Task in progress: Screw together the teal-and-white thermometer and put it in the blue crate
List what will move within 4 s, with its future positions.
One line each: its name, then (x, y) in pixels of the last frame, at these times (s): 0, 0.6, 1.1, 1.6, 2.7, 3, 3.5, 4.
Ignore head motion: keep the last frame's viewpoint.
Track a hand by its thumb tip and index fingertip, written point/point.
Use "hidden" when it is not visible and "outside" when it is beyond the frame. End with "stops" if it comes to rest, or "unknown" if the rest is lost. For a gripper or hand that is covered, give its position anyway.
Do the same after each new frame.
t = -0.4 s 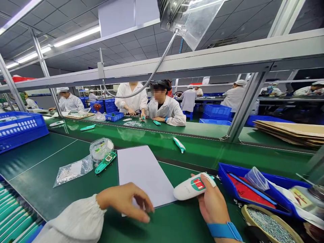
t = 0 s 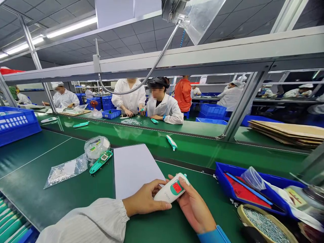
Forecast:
teal-and-white thermometer with red display: (171, 190) (170, 189) (169, 190) (164, 199) (157, 195) (158, 194) (157, 183) (159, 183)
left hand: (172, 210)/(170, 185) (168, 204)/(167, 185) (168, 205)/(166, 185) (170, 214)/(169, 193) (169, 204)/(166, 192) (169, 205)/(166, 193) (164, 194)/(161, 182) (157, 193)/(161, 177)
right hand: (178, 177)/(175, 174) (176, 177)/(172, 173) (176, 177)/(172, 172) (169, 180)/(164, 174) (168, 185)/(167, 182) (169, 185)/(168, 187) (171, 182)/(170, 184) (169, 184)/(167, 188)

